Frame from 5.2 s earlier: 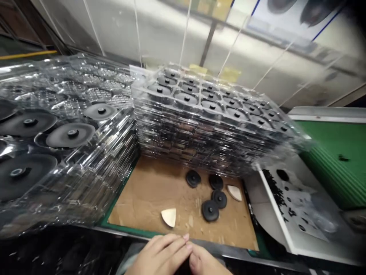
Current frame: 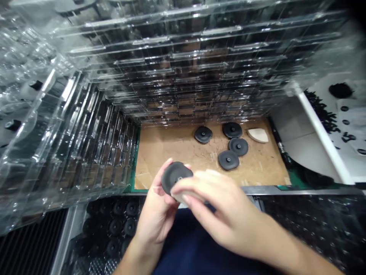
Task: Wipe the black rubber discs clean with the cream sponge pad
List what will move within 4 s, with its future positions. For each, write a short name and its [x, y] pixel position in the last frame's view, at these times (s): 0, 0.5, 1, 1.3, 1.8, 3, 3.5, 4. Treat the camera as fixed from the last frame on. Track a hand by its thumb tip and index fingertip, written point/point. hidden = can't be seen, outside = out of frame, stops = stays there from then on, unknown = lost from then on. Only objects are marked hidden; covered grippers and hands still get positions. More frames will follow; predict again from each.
cream sponge pad: [180, 196] [208, 183] [169, 180] [185, 172] [195, 166] [180, 174] [208, 207] [181, 198]
black rubber disc: [177, 180] [194, 190] [184, 188] [179, 187] [179, 174] [188, 193] [190, 191] [192, 183]
left hand: [188, 192]/[176, 161] [184, 202]/[186, 165] unknown
right hand: [178, 190]/[164, 188] [215, 185]/[198, 182] [189, 175]/[170, 177] [198, 167]/[191, 162] [197, 166]/[192, 161] [198, 194]/[180, 182] [209, 201]/[194, 198] [197, 186]/[180, 193]

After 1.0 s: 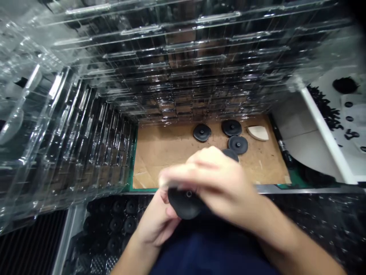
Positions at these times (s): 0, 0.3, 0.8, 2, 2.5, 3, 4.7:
cream sponge pad: [166, 184] [183, 173] [194, 166] [177, 180] [207, 214] [179, 204] hidden
black rubber disc: [182, 191] [177, 190] [177, 176] [186, 196] [187, 194] [190, 186] hidden
right hand: [186, 178]/[167, 180] [197, 167]/[191, 162] [196, 166]/[191, 160] [195, 199]/[177, 186] [208, 205]/[192, 202] [194, 191]/[177, 197] [186, 183]/[167, 191]

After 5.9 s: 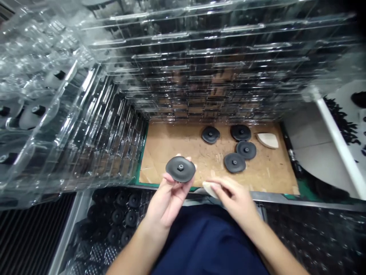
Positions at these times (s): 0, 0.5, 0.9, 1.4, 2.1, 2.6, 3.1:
cream sponge pad: [210, 189] [187, 193] [210, 196] [212, 178] [191, 170] [195, 167] [195, 167]
black rubber disc: [181, 169] [185, 176] [194, 184] [189, 189] [176, 196] [219, 206] [229, 249]
left hand: [176, 170]/[179, 156] [190, 182]/[186, 158] [195, 185]/[194, 163] [175, 197]/[191, 167] [159, 206]/[180, 174] [216, 225]/[219, 190] outside/[213, 185]
right hand: [212, 183]/[205, 183] [191, 188]/[177, 182] [212, 192]/[199, 190] [211, 173]/[205, 170] [196, 165]/[189, 163] [238, 187]/[229, 181] [240, 262]/[236, 254]

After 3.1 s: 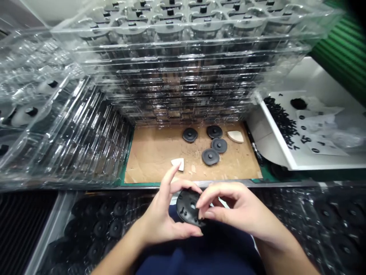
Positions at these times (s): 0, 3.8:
left hand: [199, 233]/[180, 162] [162, 158]/[162, 158]
right hand: [198, 215]/[195, 210] [277, 129]/[259, 132]

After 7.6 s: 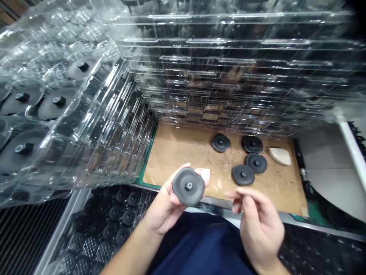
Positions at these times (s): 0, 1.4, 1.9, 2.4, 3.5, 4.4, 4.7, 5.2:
cream sponge pad: [203, 176] [206, 176] [219, 194] [188, 181] [197, 203] [234, 237] [230, 229] hidden
black rubber disc: [189, 186] [212, 202] [211, 203] [211, 203] [192, 188] [214, 193] [215, 191] [198, 178]
left hand: [183, 200]/[188, 168] [220, 214]/[219, 177] unknown
right hand: [233, 195]/[224, 184] [225, 208]/[207, 193] [239, 204]/[210, 205] [217, 178]/[197, 177] [197, 197]/[183, 188] [242, 228]/[226, 209] [244, 219]/[228, 202] [211, 188]/[203, 186]

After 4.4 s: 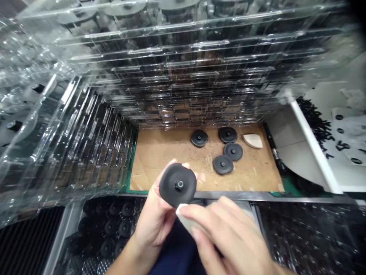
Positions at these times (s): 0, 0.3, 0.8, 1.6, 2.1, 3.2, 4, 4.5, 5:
cream sponge pad: [189, 220] [187, 214] hidden hidden [180, 205] [174, 180] outside hidden outside
black rubber disc: [178, 186] [179, 184] [168, 175] [170, 175] [178, 186] [187, 208] [174, 263] hidden outside
left hand: [188, 192]/[175, 163] [185, 190]/[171, 162] [166, 181]/[164, 161] [165, 182]/[167, 162] [187, 187]/[183, 166] [187, 208]/[189, 183] outside/[179, 219] unknown
right hand: [199, 211]/[184, 197] [201, 203]/[187, 191] [191, 183]/[184, 182] [193, 182]/[186, 180] [180, 195]/[166, 189] [187, 186]/[169, 184] outside unknown

